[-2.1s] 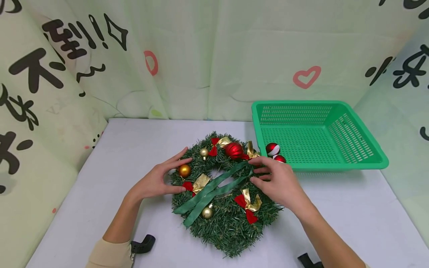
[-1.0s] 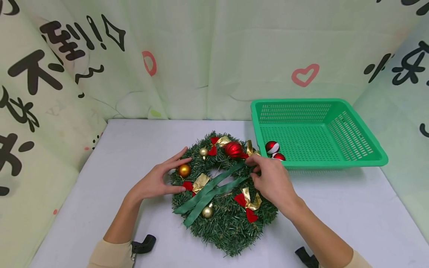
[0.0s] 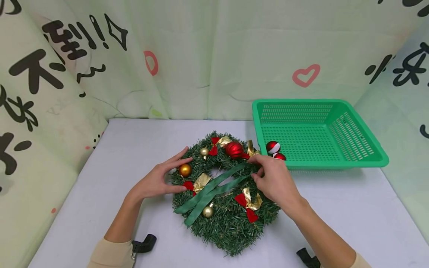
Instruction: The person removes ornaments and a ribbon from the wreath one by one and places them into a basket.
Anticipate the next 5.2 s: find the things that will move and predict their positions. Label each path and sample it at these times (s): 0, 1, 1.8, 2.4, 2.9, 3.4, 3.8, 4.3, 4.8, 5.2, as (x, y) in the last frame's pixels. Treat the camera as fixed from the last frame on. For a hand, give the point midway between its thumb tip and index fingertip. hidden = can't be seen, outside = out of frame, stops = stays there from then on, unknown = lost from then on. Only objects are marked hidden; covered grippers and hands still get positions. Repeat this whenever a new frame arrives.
green satin ribbon: (214, 187) (214, 186) (215, 187) (215, 187) (217, 185) (222, 184) (227, 180) (233, 167) (242, 155) (250, 146)
right hand: (256, 169) (251, 169) (250, 169) (250, 165) (252, 162) (259, 154) (265, 146) (273, 136) (284, 126) (291, 118)

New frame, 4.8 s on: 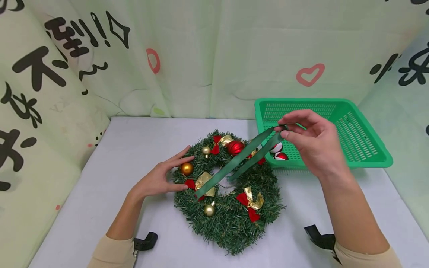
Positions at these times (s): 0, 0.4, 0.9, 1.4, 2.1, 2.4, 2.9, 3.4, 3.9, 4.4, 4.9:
green satin ribbon: (245, 155) (253, 144) (270, 139) (292, 126) (305, 119) (309, 114) (319, 103) (314, 113) (309, 129) (304, 148) (297, 150)
right hand: (288, 125) (294, 117) (313, 106) (334, 96) (354, 82) (362, 77) (366, 75) (349, 90) (334, 106) (312, 128) (305, 135)

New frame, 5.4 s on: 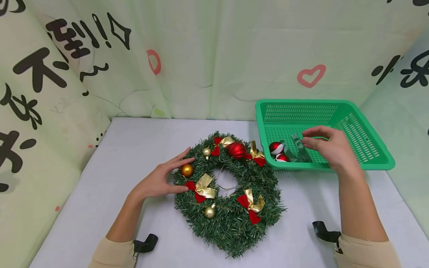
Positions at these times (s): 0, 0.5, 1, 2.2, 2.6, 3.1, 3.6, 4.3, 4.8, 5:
right hand: (304, 136) (302, 135) (291, 139) (231, 175) (220, 190) (217, 203) (216, 209) (216, 212) stops

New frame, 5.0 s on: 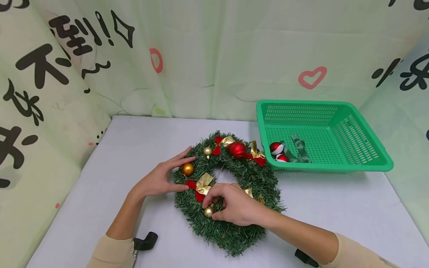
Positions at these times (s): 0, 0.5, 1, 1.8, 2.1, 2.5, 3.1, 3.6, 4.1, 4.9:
small pale gold bauble: (208, 212) (210, 209) (211, 205) (212, 198) (213, 196) (217, 191) (224, 181) (229, 176) (237, 168) (257, 148)
right hand: (215, 213) (215, 209) (215, 206) (217, 198) (219, 195) (223, 190) (229, 182) (235, 177) (243, 168) (262, 149)

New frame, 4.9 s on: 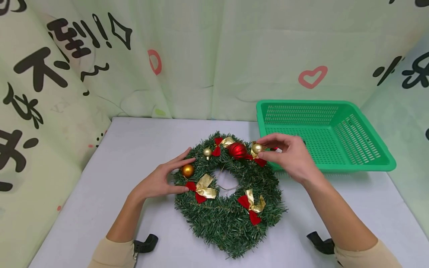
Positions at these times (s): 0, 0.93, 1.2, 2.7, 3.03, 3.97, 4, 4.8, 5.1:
small pale gold bauble: (257, 149) (275, 138) (280, 138) (292, 142) (293, 143) (295, 159) stops
right hand: (262, 149) (280, 138) (284, 138) (294, 140) (295, 141) (296, 144) (296, 144) (296, 141) (295, 140)

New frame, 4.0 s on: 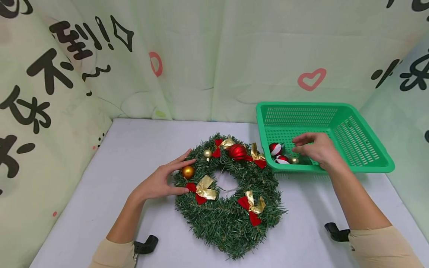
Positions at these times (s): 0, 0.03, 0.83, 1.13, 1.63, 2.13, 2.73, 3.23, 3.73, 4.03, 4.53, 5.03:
right hand: (296, 145) (296, 145) (296, 143) (295, 141) (290, 138) (281, 136) (268, 137) (257, 142) (249, 145) (245, 148) (241, 150) (239, 153)

